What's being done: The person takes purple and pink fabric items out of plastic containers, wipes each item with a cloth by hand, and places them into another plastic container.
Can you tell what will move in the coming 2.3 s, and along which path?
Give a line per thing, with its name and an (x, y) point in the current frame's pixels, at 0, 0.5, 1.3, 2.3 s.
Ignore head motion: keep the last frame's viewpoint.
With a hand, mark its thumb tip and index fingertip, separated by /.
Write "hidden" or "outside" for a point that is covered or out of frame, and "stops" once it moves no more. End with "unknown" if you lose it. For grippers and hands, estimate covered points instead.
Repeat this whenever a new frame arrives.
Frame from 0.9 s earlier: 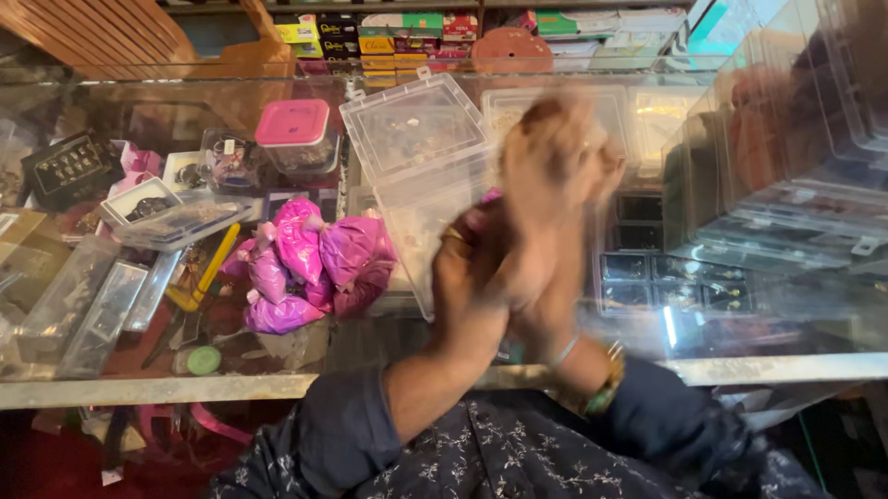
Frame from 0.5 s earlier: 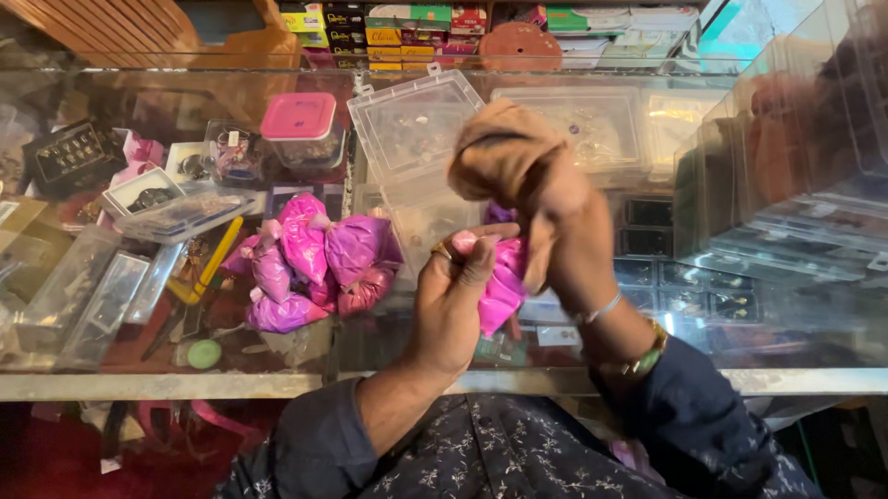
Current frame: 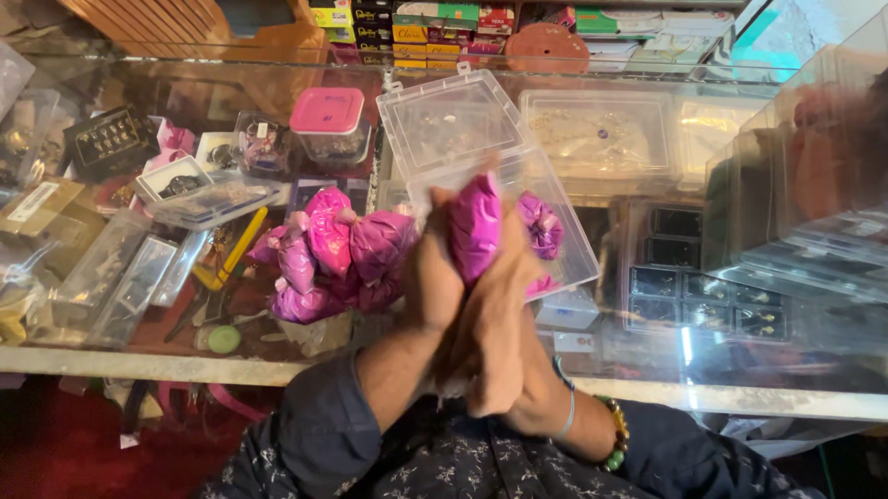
tan wiping cloth: (493, 326) (473, 320) (543, 321) (669, 286)
bright pink pouch: (475, 226) (459, 240) (516, 276) (516, 276)
purple knotted pouch: (540, 226) (540, 226) (540, 226) (559, 212)
left hand: (439, 202)/(493, 187) (454, 235)/(500, 229) (405, 254)/(384, 245) (551, 209)/(530, 189)
right hand: (498, 313)/(483, 287) (449, 391)/(444, 323) (568, 322)/(550, 303) (730, 271)/(710, 267)

